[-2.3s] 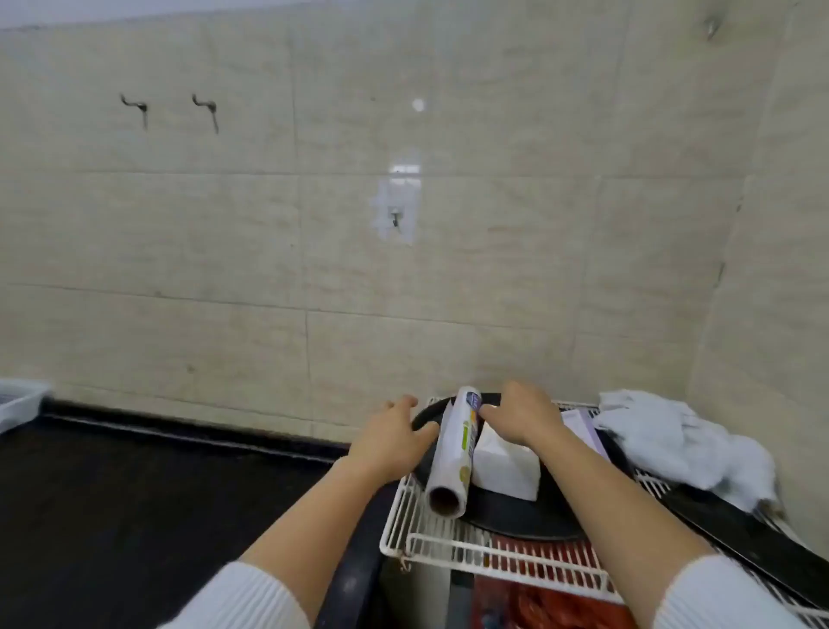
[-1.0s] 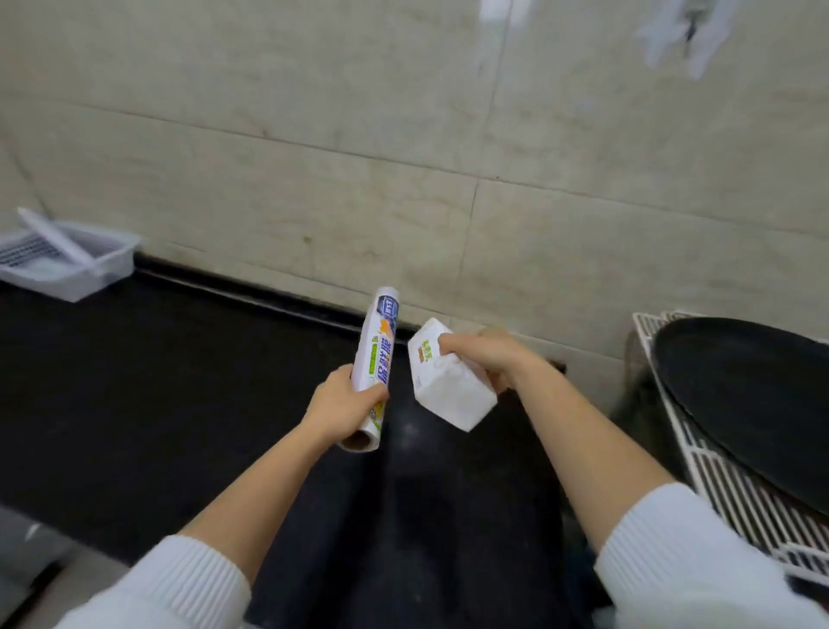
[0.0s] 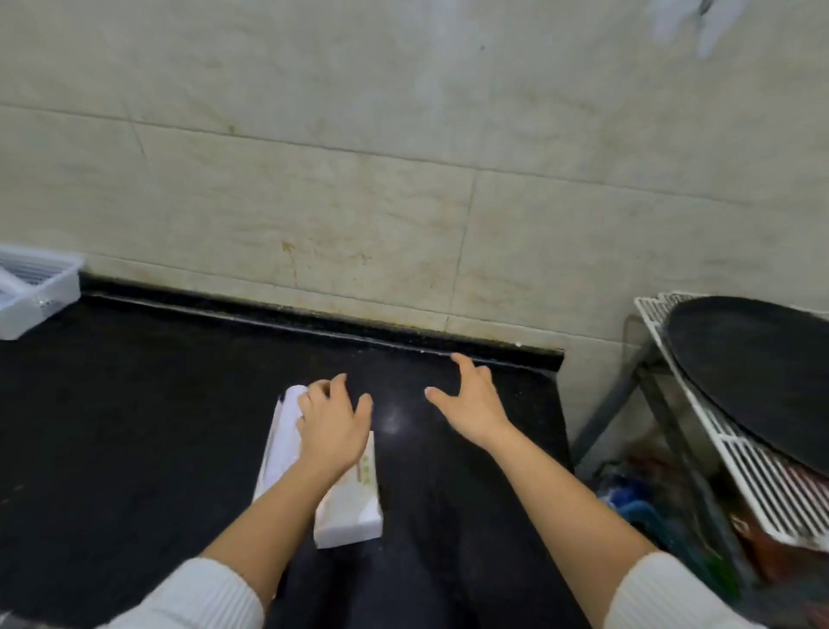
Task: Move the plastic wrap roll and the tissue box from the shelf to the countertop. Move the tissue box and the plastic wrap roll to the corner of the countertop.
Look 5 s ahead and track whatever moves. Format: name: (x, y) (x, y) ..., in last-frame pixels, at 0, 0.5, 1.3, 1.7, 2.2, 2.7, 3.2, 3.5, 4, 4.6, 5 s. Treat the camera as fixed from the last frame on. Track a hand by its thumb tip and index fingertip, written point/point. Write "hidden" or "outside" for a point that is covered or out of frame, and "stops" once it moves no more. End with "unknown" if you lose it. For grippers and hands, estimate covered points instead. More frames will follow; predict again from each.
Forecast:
thick plastic wrap roll: (281, 447) (281, 447) (281, 447) (287, 473) (277, 485) (274, 465) outside outside outside outside outside
printed paper roll wrapper: (277, 447) (277, 447) (277, 447) (286, 472) (277, 485) (273, 464) outside outside outside outside outside
full white tissue pack: (350, 495) (350, 495) (350, 495) (350, 495) (350, 495) (341, 469) (98, 413) outside outside stops
purple cardboard box: outside outside (729, 315) (446, 445) (418, 512) (429, 502) stops
left hand: (363, 394)/(341, 376) (788, 369)/(744, 336) (617, 340)/(597, 316) (291, 462)/(282, 439) (222, 525)/(208, 505) (280, 515)/(247, 510) outside outside outside outside (25, 443)/(52, 407)
right hand: (426, 386)/(452, 353) outside (691, 311)/(707, 276) (433, 445)/(461, 418) (392, 483)/(430, 450) (313, 471)/(372, 427) (67, 418)/(143, 373) outside outside outside (69, 435)/(127, 410)

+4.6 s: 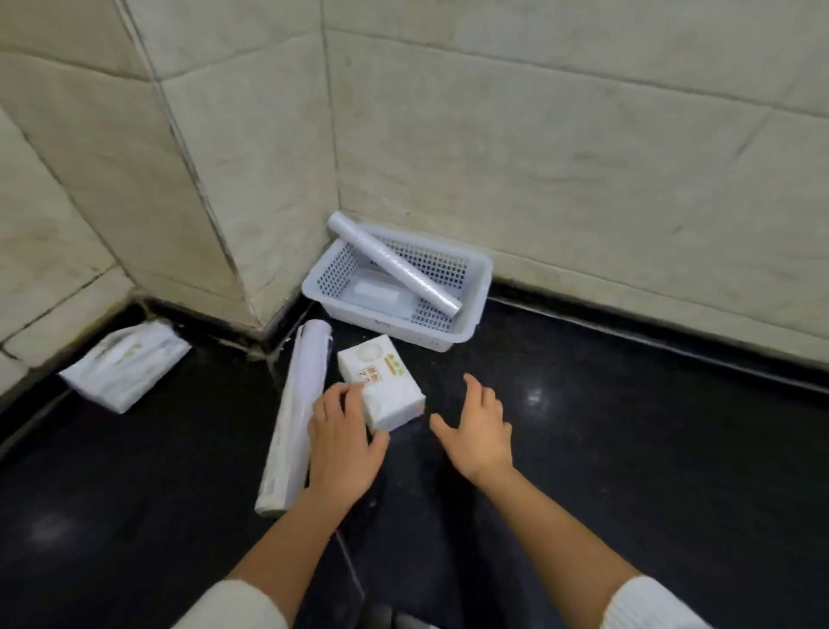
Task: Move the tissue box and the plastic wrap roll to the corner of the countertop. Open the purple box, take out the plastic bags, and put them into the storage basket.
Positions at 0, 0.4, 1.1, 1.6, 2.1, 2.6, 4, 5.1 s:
purple cardboard box: outside outside outside outside (536, 489) (444, 397) (372, 333) (373, 338)
left hand: (381, 429)/(357, 386) (651, 543)/(631, 486) outside outside/(757, 580) (453, 554)/(422, 509) (432, 393)/(440, 389) (382, 366)/(352, 314) (389, 372)/(361, 320)
right hand: (434, 411)/(470, 372) (724, 549)/(772, 521) outside outside (552, 526)/(566, 492) (456, 428)/(459, 397) (438, 304)/(418, 309) (415, 334)/(408, 302)

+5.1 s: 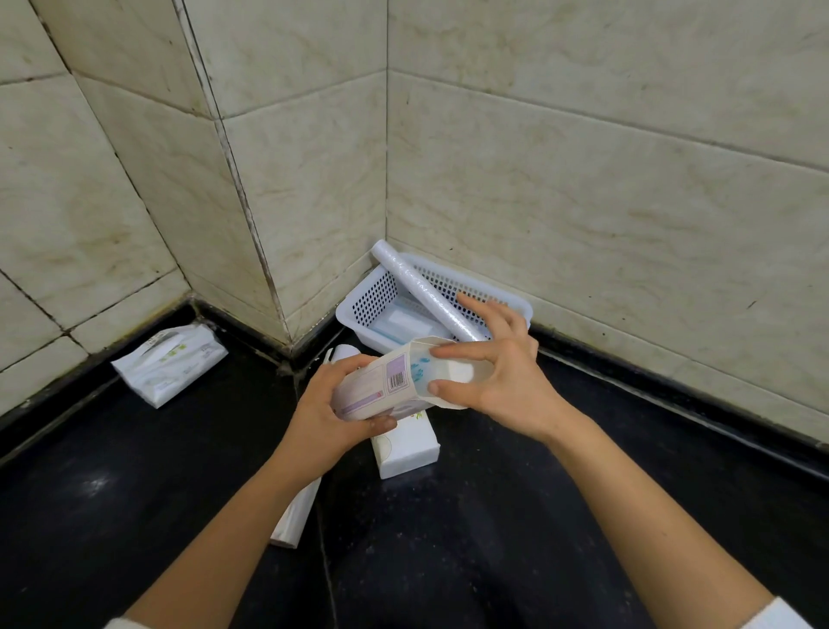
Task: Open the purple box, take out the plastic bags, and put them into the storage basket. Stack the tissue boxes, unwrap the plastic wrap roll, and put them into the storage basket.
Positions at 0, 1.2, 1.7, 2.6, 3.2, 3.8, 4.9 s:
full white tissue pack: (405, 441) (405, 441) (405, 441) (405, 441) (405, 441) (390, 418) (196, 399)
purple cardboard box: (385, 384) (381, 373) (396, 378) (567, 512) stops
bundle of clear plastic bags: (440, 372) (452, 355) (520, 318) (545, 338) (438, 360) (441, 354) (441, 354)
left hand: (396, 422)/(377, 361) (386, 406)/(372, 345) (397, 413)/(379, 351) (487, 403)/(482, 376) (411, 352)/(389, 327) (246, 434)/(238, 415) (207, 479)/(191, 452)
right hand: (427, 388)/(425, 353) (448, 392)/(461, 327) (564, 319)/(557, 306) (574, 344)/(572, 343) (464, 351)/(472, 343) (363, 435)/(403, 383) (229, 398)/(188, 360)

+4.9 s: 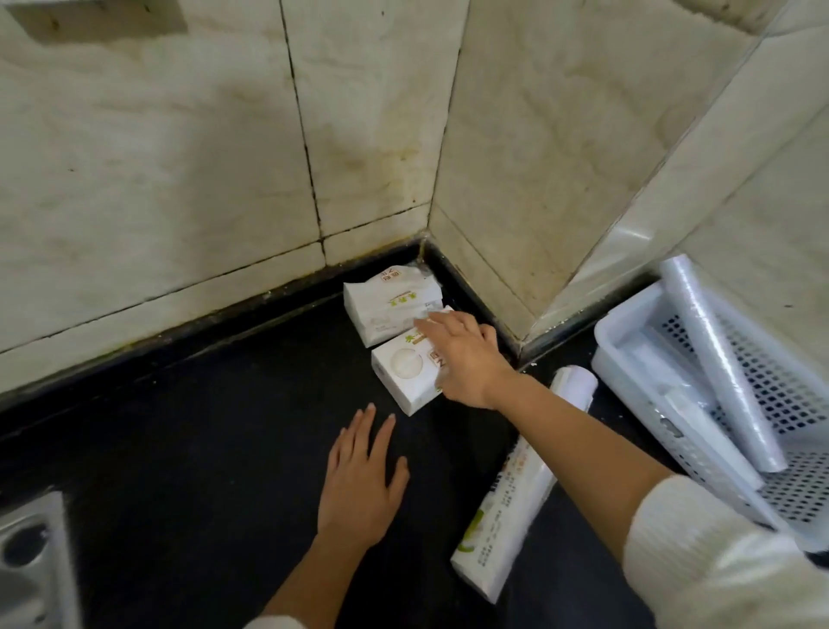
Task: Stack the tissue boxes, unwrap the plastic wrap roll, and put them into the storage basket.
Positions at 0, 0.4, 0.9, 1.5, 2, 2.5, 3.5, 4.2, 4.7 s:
thick plastic wrap roll: (525, 482) (537, 473) (573, 533) (655, 570) (826, 426) (693, 357) (708, 380) stops
printed paper roll wrapper: (516, 486) (531, 476) (557, 546) (566, 569) (608, 546) (597, 467) stops
full white tissue pack: (414, 363) (427, 361) (427, 361) (427, 361) (427, 361) (427, 361) (430, 358) (413, 299) (413, 298)
crumpled white tissue pack: (392, 302) (392, 302) (392, 302) (392, 302) (392, 302) (392, 302) (390, 301) (401, 256) (398, 255)
left hand: (402, 456)/(389, 413) (530, 523)/(514, 490) (572, 586)/(566, 589) (530, 589)/(537, 565) (650, 452)/(619, 407) (664, 419)/(648, 363) (377, 327)/(365, 297) (381, 269)/(383, 271) (387, 270)/(384, 235)
right hand: (446, 376)/(418, 316) (530, 461)/(563, 422) (581, 508)/(597, 499) (658, 570)/(646, 566) outside (696, 396)/(720, 372) (436, 399)/(450, 336) (414, 308)/(444, 288) (456, 320)/(459, 316)

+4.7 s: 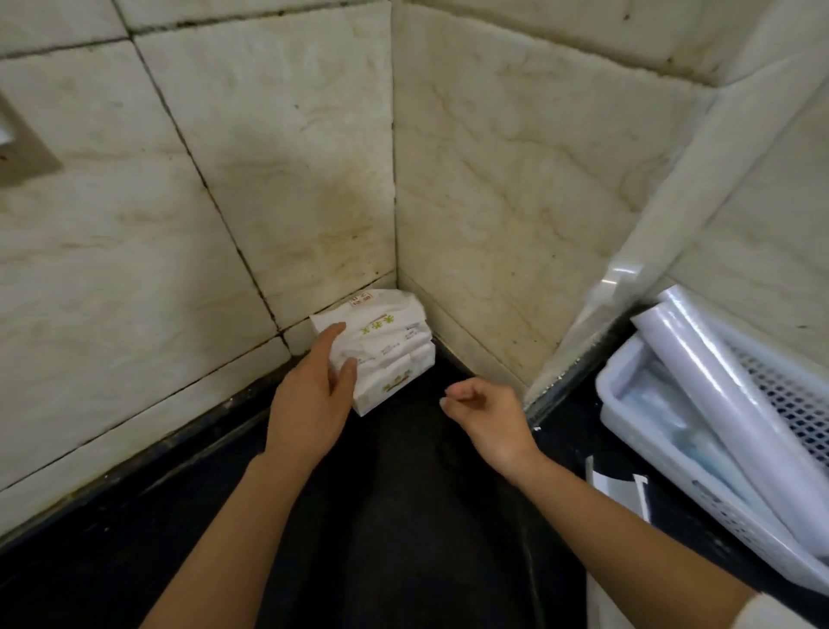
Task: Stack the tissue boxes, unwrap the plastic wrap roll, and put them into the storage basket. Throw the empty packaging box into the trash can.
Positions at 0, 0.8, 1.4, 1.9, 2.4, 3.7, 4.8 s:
thick plastic wrap roll: (741, 428) (710, 395) (785, 344) (749, 363) (769, 379) stops
printed paper roll wrapper: (617, 512) (617, 512) (617, 512) (617, 512) (617, 512) (617, 512) outside
bundle of clear plastic bags: (719, 467) (719, 467) (719, 467) (719, 467) (697, 461) (656, 419) (724, 462)
thin plastic wrap roll: (751, 389) (751, 389) (759, 402) (734, 390) (742, 398) stops
left hand: (354, 360)/(345, 322) (705, 471)/(672, 415) (776, 430)/(764, 376) (744, 447)/(740, 392) (683, 409)/(681, 379) (648, 397)/(648, 377) outside
right hand: (441, 399)/(444, 393) (713, 425)/(741, 402) (813, 375)/(821, 358) (769, 420)/(770, 386) (732, 515)/(748, 493) (646, 435)/(655, 414) outside

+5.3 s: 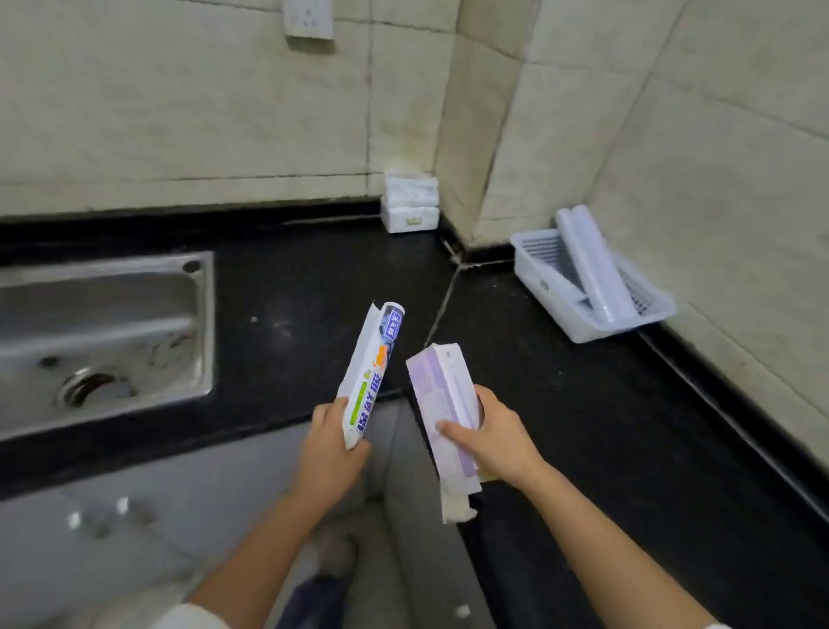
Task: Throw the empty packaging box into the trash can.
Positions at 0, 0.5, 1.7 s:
printed paper roll wrapper: (369, 374) outside hidden
purple cardboard box: (446, 415) outside hidden
left hand: (364, 442)/(349, 399) outside unknown
right hand: (441, 423)/(459, 391) outside unknown

